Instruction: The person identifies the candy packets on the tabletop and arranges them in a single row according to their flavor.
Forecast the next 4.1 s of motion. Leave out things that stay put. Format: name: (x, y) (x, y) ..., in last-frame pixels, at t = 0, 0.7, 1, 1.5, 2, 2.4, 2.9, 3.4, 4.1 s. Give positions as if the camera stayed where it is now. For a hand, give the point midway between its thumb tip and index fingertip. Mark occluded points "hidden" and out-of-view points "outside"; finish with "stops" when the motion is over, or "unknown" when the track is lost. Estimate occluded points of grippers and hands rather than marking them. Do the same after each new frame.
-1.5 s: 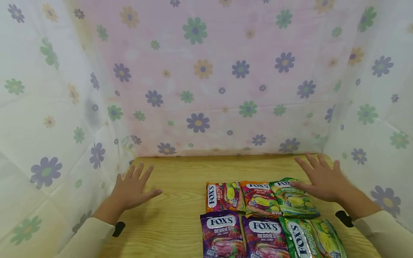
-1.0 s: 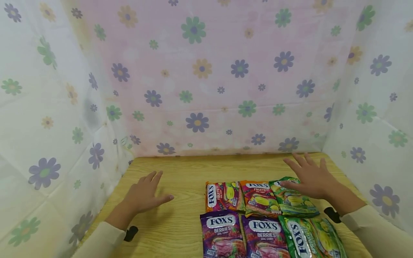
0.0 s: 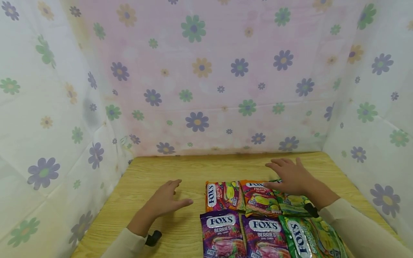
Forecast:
orange Fox's Fruits candy packet: (225, 196) (225, 196) (225, 196) (225, 196) (225, 196) (224, 196) (224, 196) (221, 193) (215, 185)
left hand: (182, 190) (194, 192) (198, 196) (202, 199) (204, 202) (205, 203) (205, 202) (202, 198) (194, 187)
right hand: (260, 175) (247, 178) (240, 180) (231, 181) (229, 180) (228, 184) (227, 184) (226, 182) (223, 172)

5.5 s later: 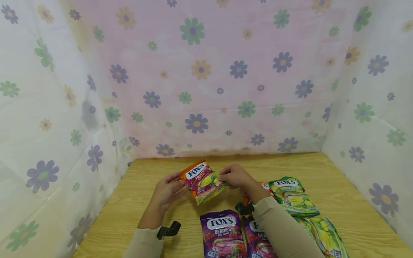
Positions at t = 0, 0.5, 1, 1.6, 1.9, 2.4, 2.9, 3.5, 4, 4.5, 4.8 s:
orange Fox's Fruits candy packet: (202, 181) (194, 181) (186, 183) (178, 185) (172, 186) (164, 186) (161, 185) (156, 185) stops
left hand: (178, 176) (170, 174) (164, 175) (159, 177) (151, 178) (142, 179) (141, 180) (140, 181) (139, 181) (137, 181) (136, 179)
right hand: (213, 177) (204, 180) (197, 184) (188, 189) (181, 190) (173, 191) (167, 193) (162, 194) (161, 193) (161, 194) (167, 190)

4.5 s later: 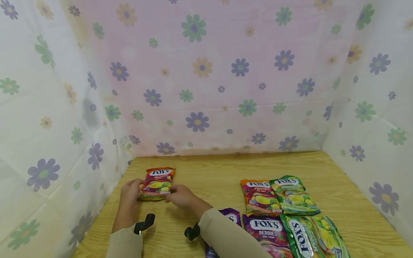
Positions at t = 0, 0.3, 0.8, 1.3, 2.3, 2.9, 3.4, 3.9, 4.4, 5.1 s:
left hand: (137, 180) (137, 177) (147, 168) (174, 167) (219, 177) (236, 183) (238, 189) (238, 190) (235, 187) (234, 188)
right hand: (162, 193) (168, 188) (180, 178) (197, 174) (245, 169) (261, 175) (264, 184) (263, 185) (258, 185) (266, 192)

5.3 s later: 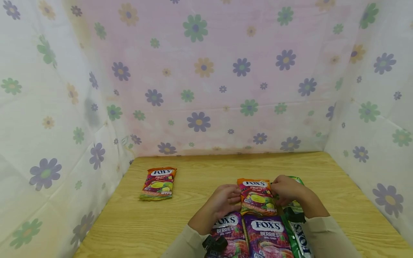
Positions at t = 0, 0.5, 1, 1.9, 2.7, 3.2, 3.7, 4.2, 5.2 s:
orange Fox's Fruits candy packet: (257, 196) (256, 195) (255, 193) (251, 186) (245, 183) (237, 180) (227, 179) (218, 178) (203, 177)
left hand: (235, 188) (235, 188) (235, 186) (232, 184) (226, 179) (218, 176) (209, 174) (200, 174) (186, 173)
right hand: (268, 192) (267, 190) (265, 184) (260, 179) (253, 176) (245, 174) (235, 174) (226, 173) (211, 173)

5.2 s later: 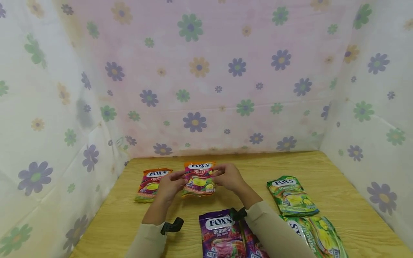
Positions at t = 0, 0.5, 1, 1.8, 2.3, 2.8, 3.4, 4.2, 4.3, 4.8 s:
orange Fox's Fruits candy packet: (199, 178) (194, 180) (188, 182) (184, 184) stops
left hand: (182, 174) (176, 176) (171, 177) (168, 180) (169, 182) (170, 183) (169, 184) (169, 183) (167, 181) (173, 186)
right hand: (207, 174) (201, 176) (195, 177) (192, 181) (193, 183) (193, 183) (192, 184) (192, 183) (192, 182) (195, 181)

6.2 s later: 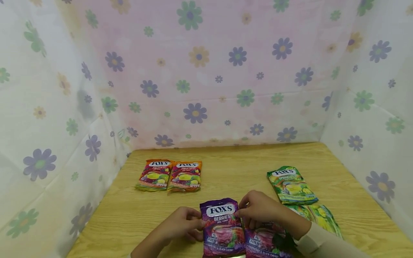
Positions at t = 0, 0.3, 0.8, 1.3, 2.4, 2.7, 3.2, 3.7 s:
purple Fox's Berries candy packet: (222, 227) (222, 227) (221, 226) (219, 221) (218, 205) (218, 199) (219, 186) (220, 176)
left hand: (199, 220) (200, 220) (200, 219) (198, 216) (196, 199) (195, 192) (197, 180) (197, 171)
right hand: (230, 214) (230, 215) (231, 211) (229, 207) (229, 193) (229, 187) (231, 176) (232, 167)

